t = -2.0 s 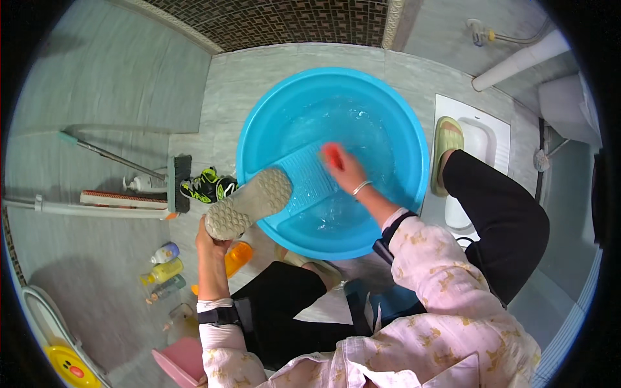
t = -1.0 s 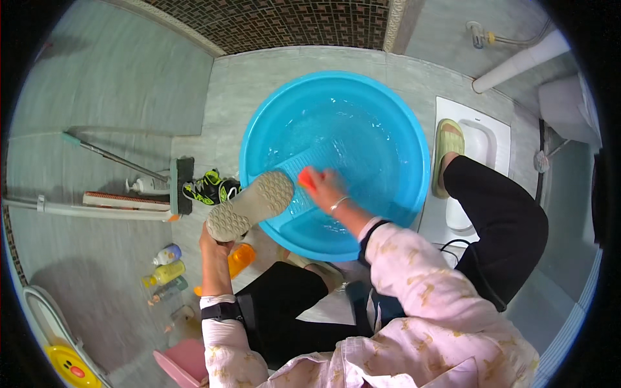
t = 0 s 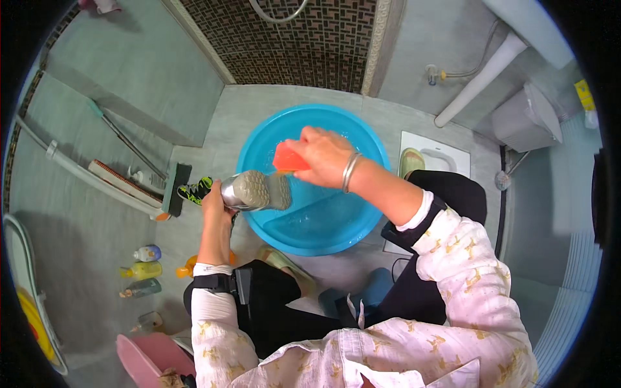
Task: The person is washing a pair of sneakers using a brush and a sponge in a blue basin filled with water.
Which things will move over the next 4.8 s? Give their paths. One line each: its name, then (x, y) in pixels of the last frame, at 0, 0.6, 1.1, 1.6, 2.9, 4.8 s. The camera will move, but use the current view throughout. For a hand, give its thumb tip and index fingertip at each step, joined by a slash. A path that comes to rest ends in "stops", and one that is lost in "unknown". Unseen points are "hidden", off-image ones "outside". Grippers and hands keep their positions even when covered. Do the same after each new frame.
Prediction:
silver sneaker: (255, 191) (260, 179) (256, 179) (243, 178) (267, 384) outside
orange-red scrub brush: (290, 158) (344, 139) (351, 142) (350, 144) (342, 126) (348, 122)
left hand: (215, 178)/(224, 183) (216, 163)/(227, 171) (210, 166)/(221, 176) (197, 163)/(207, 172) outside (279, 373)/(279, 365)
right hand: (301, 174)/(291, 146) (347, 155)/(346, 128) (354, 156)/(352, 131) (355, 157)/(349, 132) (326, 125)/(327, 126) (332, 121)/(337, 118)

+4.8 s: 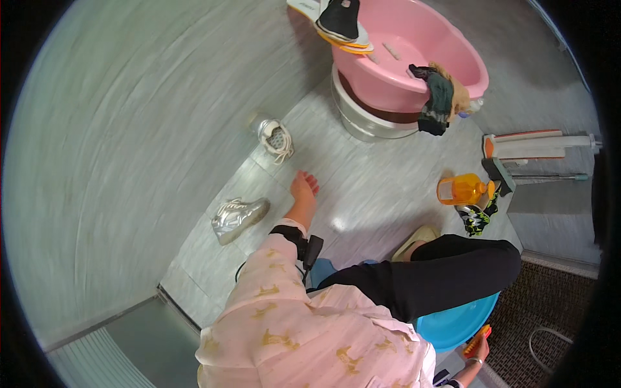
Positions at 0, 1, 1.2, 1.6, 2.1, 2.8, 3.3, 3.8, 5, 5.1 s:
silver sneaker: (272, 136) (272, 136) (272, 136) (271, 130) (303, 137) (553, 272) (510, 295) (524, 304) (548, 295) (556, 291)
orange-red scrub brush: (476, 339) (477, 336) (476, 333) (474, 340) (469, 332) (464, 341) (533, 335) (515, 343) (496, 349) (488, 353)
left hand: (298, 170)/(307, 173) (240, 197)/(237, 194) (259, 186)/(258, 182) (261, 137)/(273, 133) (279, 141)/(293, 137) (561, 271)/(561, 273) (519, 316)/(514, 321) (533, 304)/(529, 307) (561, 280)/(558, 289) (569, 274)/(566, 284)
right hand: (484, 333)/(480, 333) (485, 328)/(481, 328) (485, 325)/(480, 325) (481, 333)/(478, 332) (476, 326)/(474, 324) (476, 339)/(476, 336) (527, 332)/(538, 343) (510, 338)/(522, 352) (499, 344)/(502, 355) (495, 351)/(495, 355)

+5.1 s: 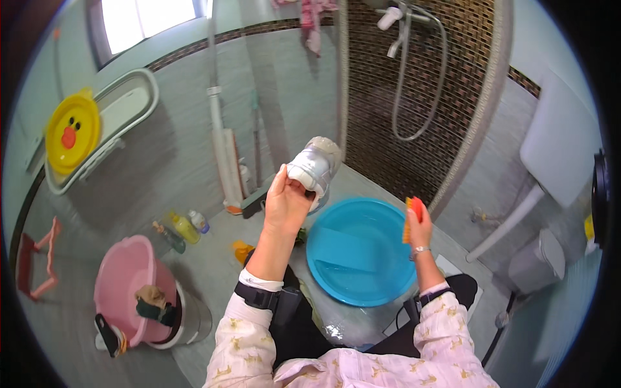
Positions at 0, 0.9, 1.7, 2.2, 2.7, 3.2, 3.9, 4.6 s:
silver sneaker: (314, 168) (201, 383) outside outside outside outside outside hidden
silver sneaker: outside outside outside outside outside outside outside (368, 212)
orange-red scrub brush: (412, 215) (385, 215) (399, 199) (395, 194) (395, 201) (393, 195) (400, 216) (402, 228)
left hand: (282, 165)/(298, 161) outside/(202, 387) outside outside outside outside outside (342, 234)/(351, 223)
right hand: (409, 209)/(418, 200) (377, 202)/(379, 210) (392, 184)/(391, 191) (387, 182)/(387, 188) (387, 187)/(388, 195) (387, 180)/(394, 185) (397, 202)/(396, 208) (416, 214)/(398, 207)

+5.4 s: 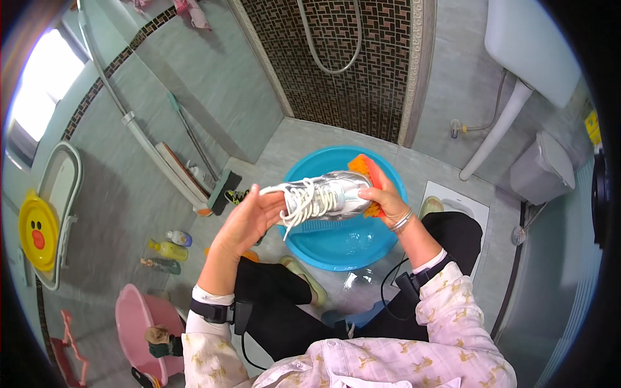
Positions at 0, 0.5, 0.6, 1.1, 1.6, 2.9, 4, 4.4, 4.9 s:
silver sneaker: (320, 198) (307, 179) (305, 171) (306, 151) (305, 173) (300, 174) (285, 167) (296, 164) (301, 166)
orange-red scrub brush: (368, 182) (378, 196) (383, 211) (375, 214) (364, 214) (368, 200) (313, 176) (364, 203) (361, 214)
left hand: (255, 184)/(288, 192) (294, 189)/(308, 188) (292, 187)/(305, 187) (289, 187)/(298, 189) (291, 188)/(302, 188) (301, 198)/(304, 198) (306, 203)/(308, 200) (295, 201)/(297, 198) (291, 192)/(297, 193)
right hand: (363, 190)/(360, 159) (371, 185)/(374, 185) (374, 203)/(383, 199) (370, 227)/(378, 208) (360, 217)/(365, 205) (362, 205)/(372, 194) (314, 186)/(320, 164) (357, 210)/(366, 198) (361, 219)/(371, 204)

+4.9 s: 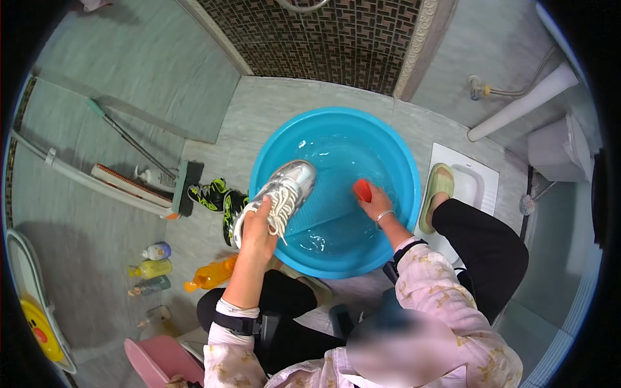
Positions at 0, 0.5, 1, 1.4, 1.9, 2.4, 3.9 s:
silver sneaker: (280, 198) (280, 202) (269, 192) (267, 185) (271, 186) (274, 182) (275, 181)
orange-red scrub brush: (362, 191) (286, 163) (295, 159) (352, 187) (330, 186) (304, 148) (367, 189)
left hand: (270, 196)/(278, 191) (274, 190)/(285, 187) (253, 183)/(270, 180) (240, 187)/(261, 179) (243, 184)/(256, 175) (249, 185)/(261, 172) (245, 178)/(261, 168)
right hand: (363, 198)/(373, 177) (285, 181)/(299, 146) (295, 179)/(308, 144) (351, 196)/(361, 175) (326, 199)/(334, 173) (294, 167)/(314, 134) (358, 185)/(365, 178)

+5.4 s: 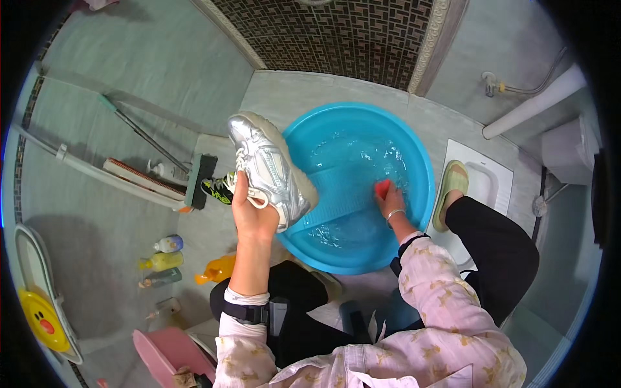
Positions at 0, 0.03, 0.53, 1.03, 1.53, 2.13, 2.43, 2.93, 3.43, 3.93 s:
silver sneaker: (272, 171) (274, 171) (270, 173) (269, 161) (269, 159) (271, 165) (273, 164) (285, 171) (277, 161) (299, 175)
orange-red scrub brush: (382, 190) (382, 191) (275, 151) (298, 149) (336, 158) (376, 186) (386, 188) (302, 113) (331, 201) (354, 185)
left hand: (241, 172)/(258, 158) (241, 171)/(258, 157) (249, 166)/(269, 150) (246, 162)/(265, 142) (238, 165)/(259, 144) (229, 168)/(250, 150) (235, 168)/(254, 152) (255, 168)/(274, 154) (248, 167)/(267, 150) (251, 163)/(281, 150)
right hand: (376, 193)/(389, 179) (376, 193)/(389, 181) (274, 173)/(282, 132) (295, 168)/(308, 121) (330, 173)/(345, 135) (372, 193)/(384, 174) (379, 193)/(393, 179) (297, 132)/(309, 94) (329, 215)/(341, 181) (356, 172)/(339, 170)

